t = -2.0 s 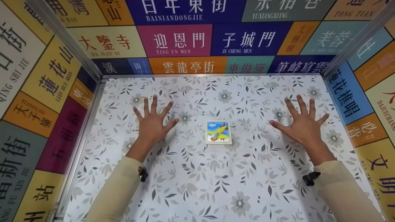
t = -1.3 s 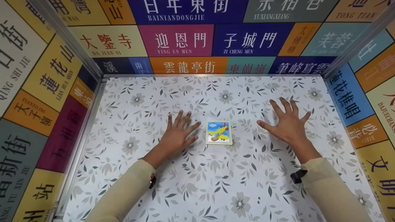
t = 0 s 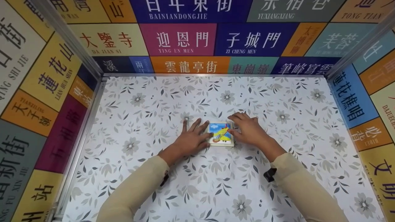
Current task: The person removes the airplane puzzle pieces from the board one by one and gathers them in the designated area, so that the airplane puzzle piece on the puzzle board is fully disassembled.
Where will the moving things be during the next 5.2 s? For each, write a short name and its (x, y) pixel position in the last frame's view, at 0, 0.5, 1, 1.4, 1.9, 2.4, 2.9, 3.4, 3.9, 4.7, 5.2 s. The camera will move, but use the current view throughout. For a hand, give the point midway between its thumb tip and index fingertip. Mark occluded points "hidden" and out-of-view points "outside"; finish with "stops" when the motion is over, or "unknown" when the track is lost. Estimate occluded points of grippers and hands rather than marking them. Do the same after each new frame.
blue puzzle piece with white cloud: (213, 126) (213, 126) (213, 126) (213, 127) (213, 127) (213, 128) (214, 129) (214, 129) (229, 126) (252, 125) (253, 124)
right hand: (232, 122) (222, 124) (218, 123) (217, 123) (216, 124) (216, 125) (216, 127) (218, 126) (232, 123) (255, 122) (257, 121)

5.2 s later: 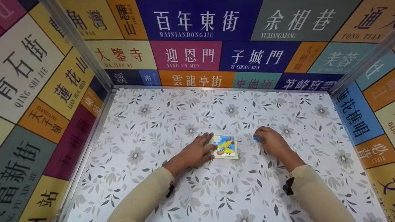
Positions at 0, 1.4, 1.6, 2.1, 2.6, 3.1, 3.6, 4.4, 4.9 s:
right hand: (261, 135) (226, 137) stops

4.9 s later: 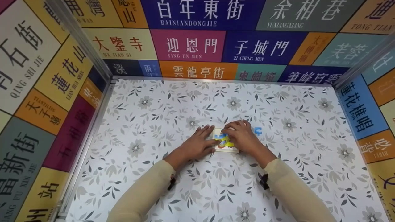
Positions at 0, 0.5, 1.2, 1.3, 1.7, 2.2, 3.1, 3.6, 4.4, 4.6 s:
blue sky puzzle piece: (223, 132) (236, 131) (265, 131) (266, 131) (269, 131) stops
right hand: (228, 130) (240, 131) (266, 128) (268, 127) (272, 127) (273, 127) (260, 128) (246, 130) (237, 131) (237, 131)

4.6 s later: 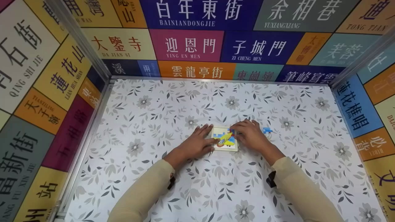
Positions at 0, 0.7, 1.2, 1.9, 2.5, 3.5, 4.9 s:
puzzle piece with red airplane tail: (231, 131) (232, 132) (232, 132) (232, 131) (238, 132) (265, 134) (277, 133)
right hand: (235, 130) (234, 130) (234, 130) (235, 129) (243, 131) (269, 131) (281, 131)

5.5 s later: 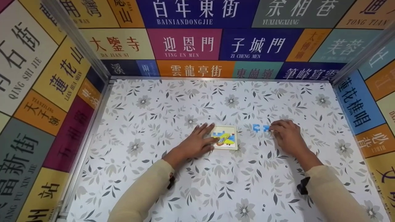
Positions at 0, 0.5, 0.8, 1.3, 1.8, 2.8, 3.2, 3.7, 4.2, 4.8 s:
right hand: (275, 128) (249, 131) (238, 133) (227, 131) (224, 131) (223, 132) (222, 131) (222, 131) (221, 134) (225, 131)

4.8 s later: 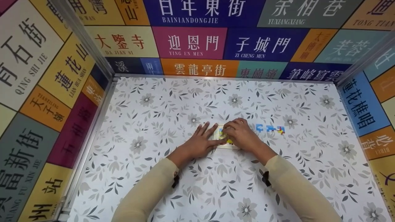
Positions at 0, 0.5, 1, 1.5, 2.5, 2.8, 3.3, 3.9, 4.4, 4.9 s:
blue puzzle piece with yellow wing: (223, 133) (237, 135) (249, 137) (257, 137) (261, 139) stops
right hand: (228, 131) (242, 133) (254, 134) (262, 135) (266, 138) (260, 135) (245, 135) (230, 133) stops

